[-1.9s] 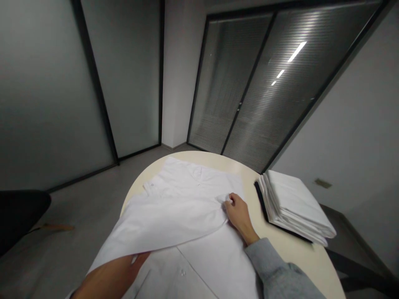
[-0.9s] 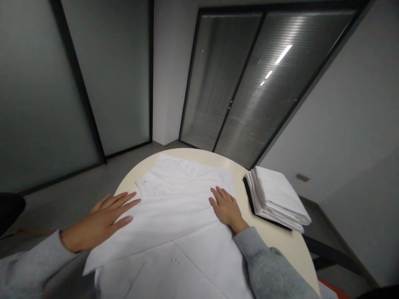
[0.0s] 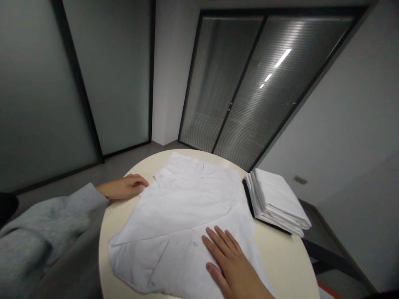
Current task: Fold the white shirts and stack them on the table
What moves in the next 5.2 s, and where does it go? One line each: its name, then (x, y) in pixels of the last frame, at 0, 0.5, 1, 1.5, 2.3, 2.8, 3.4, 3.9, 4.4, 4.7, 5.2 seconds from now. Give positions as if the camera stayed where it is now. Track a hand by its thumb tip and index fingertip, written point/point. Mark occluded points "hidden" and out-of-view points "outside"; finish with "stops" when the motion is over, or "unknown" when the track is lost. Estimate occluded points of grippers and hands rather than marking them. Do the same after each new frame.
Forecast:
left hand: (146, 188)/(148, 185) (145, 190)/(144, 191) (143, 189)/(141, 191) (144, 193)/(154, 184) (157, 189)/(154, 193) (158, 185)/(151, 193) (154, 179)/(150, 185) (152, 177)/(152, 182) (156, 185)/(156, 188) stops
right hand: (211, 265)/(202, 239) (142, 274)/(137, 246) (135, 249)/(133, 251) (156, 238)/(153, 237) (227, 198)/(232, 195) (243, 186)/(239, 183) (112, 250)/(117, 248) (98, 253)/(107, 254) (196, 213)/(195, 201) (229, 201)/(234, 198) (237, 189)/(234, 190)

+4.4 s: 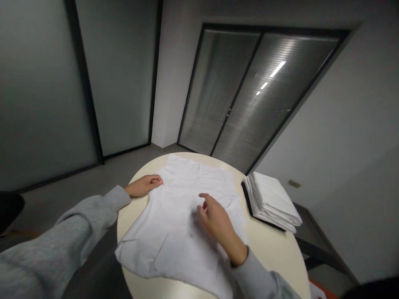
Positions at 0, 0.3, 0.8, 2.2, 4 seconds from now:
white button-up shirt: (187, 218) (191, 219) (190, 216) (194, 217) (197, 220)
left hand: (164, 184)/(163, 187) (163, 186)/(163, 184) (164, 185)/(163, 185) (157, 229)/(167, 205) (169, 222)/(177, 205)
right hand: (202, 209)/(200, 198) (229, 200)/(234, 198) (236, 189)/(234, 191) (197, 291)/(192, 248) (262, 292)/(266, 281)

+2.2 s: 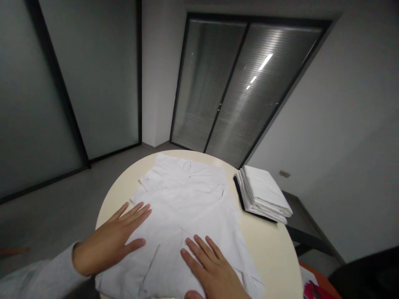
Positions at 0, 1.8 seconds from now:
left hand: (142, 237)/(153, 210) (157, 228)/(166, 208)
right hand: outside/(182, 254) (256, 291)/(260, 278)

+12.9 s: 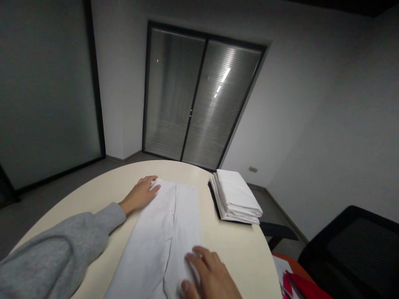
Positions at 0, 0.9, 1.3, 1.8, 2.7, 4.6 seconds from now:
white button-up shirt: (167, 237) (169, 224) (171, 222) (170, 223) (165, 256) outside
left hand: (159, 187)/(158, 179) (164, 182)/(162, 177) (166, 183)/(165, 176) (167, 176)/(164, 166) (155, 197)/(153, 191) outside
right hand: (184, 288)/(182, 262) (194, 186)/(193, 185) (191, 188)/(192, 185) (194, 185)/(193, 183) (205, 228)/(198, 224) unknown

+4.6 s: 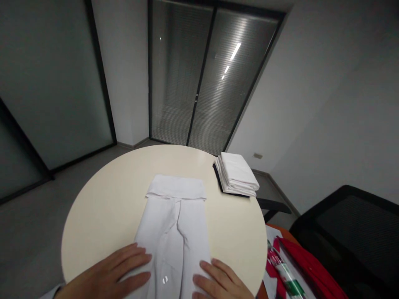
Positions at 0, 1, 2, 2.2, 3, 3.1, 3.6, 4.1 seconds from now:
white button-up shirt: (173, 235) (174, 218) (178, 213) (180, 210) (174, 225) (174, 227) (170, 231) (169, 234)

